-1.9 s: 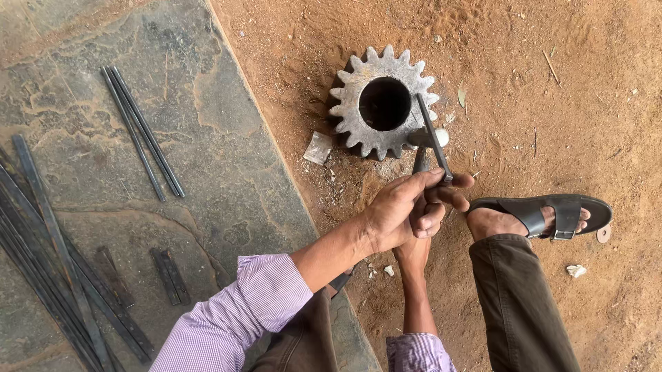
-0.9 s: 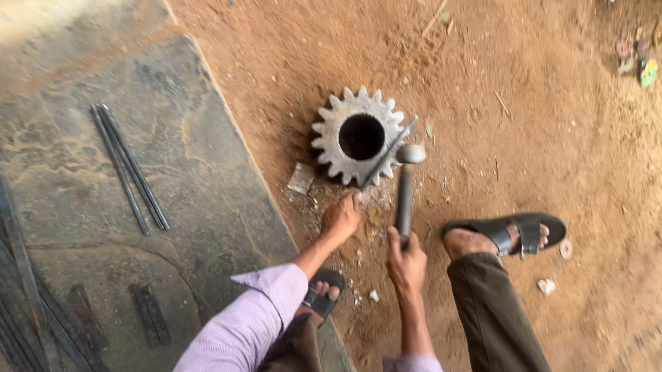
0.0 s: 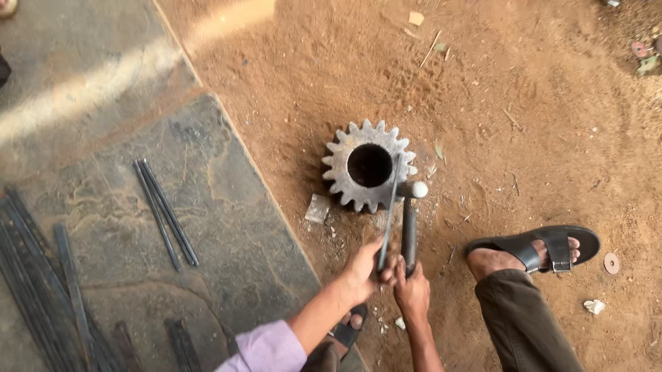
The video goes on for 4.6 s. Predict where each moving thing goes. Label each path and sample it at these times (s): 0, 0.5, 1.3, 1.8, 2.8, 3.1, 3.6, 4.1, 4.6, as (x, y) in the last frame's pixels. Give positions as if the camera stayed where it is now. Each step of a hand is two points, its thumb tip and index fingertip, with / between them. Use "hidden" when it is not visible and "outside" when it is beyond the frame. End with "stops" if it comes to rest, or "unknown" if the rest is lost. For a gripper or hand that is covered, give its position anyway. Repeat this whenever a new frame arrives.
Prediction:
thin metal bar: (391, 210) (416, 190) (401, 165) (401, 163) (409, 185) (414, 178) stops
hammer with dark handle: (410, 228) (411, 215) (421, 225) (416, 222) (411, 218) (412, 215) stops
left hand: (379, 238)/(393, 249) (417, 218)/(443, 227) (376, 215)/(377, 227) (375, 213)/(375, 230) (409, 229)/(434, 240) (420, 211)/(448, 219) stops

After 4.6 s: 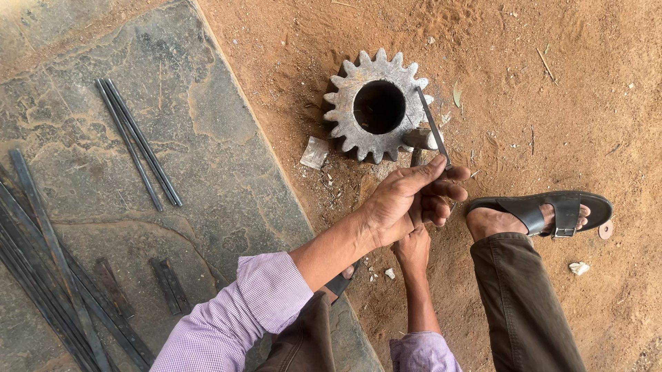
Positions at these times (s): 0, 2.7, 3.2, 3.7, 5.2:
thin metal bar: (431, 124) (247, 190) (258, 192) hidden (386, 141)
hammer with dark handle: (416, 165) hidden hidden (401, 213) (391, 244)
left hand: (432, 160)/(460, 176) (257, 188)/(249, 192) (250, 204)/(244, 207) (261, 218)/(258, 220) (354, 177)/(353, 181)
right hand: (398, 215)/(400, 217) (379, 68)/(391, 79) (461, 139)/(497, 119) outside (406, 217)/(424, 222)

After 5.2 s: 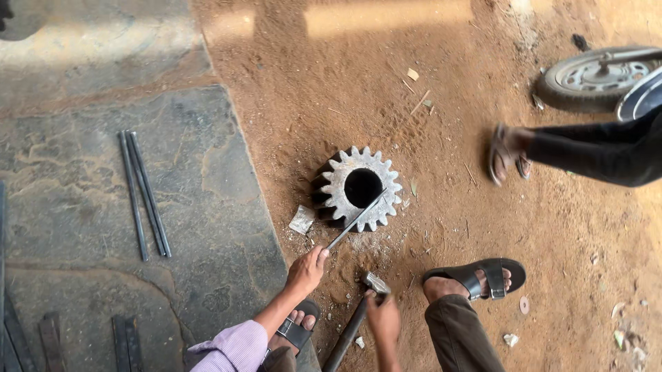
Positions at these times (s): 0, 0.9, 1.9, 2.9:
thin metal bar: (357, 218) (400, 211) (370, 203) (352, 212)
hammer with dark handle: (357, 316) (358, 315) (390, 282) (385, 246)
left hand: (327, 247)/(324, 251) (399, 233)/(413, 239) (344, 236)/(332, 255) (328, 247)/(321, 267)
right hand: (368, 291)/(383, 297) (341, 325)/(357, 329) (377, 294)/(368, 306) (373, 263)/(381, 274)

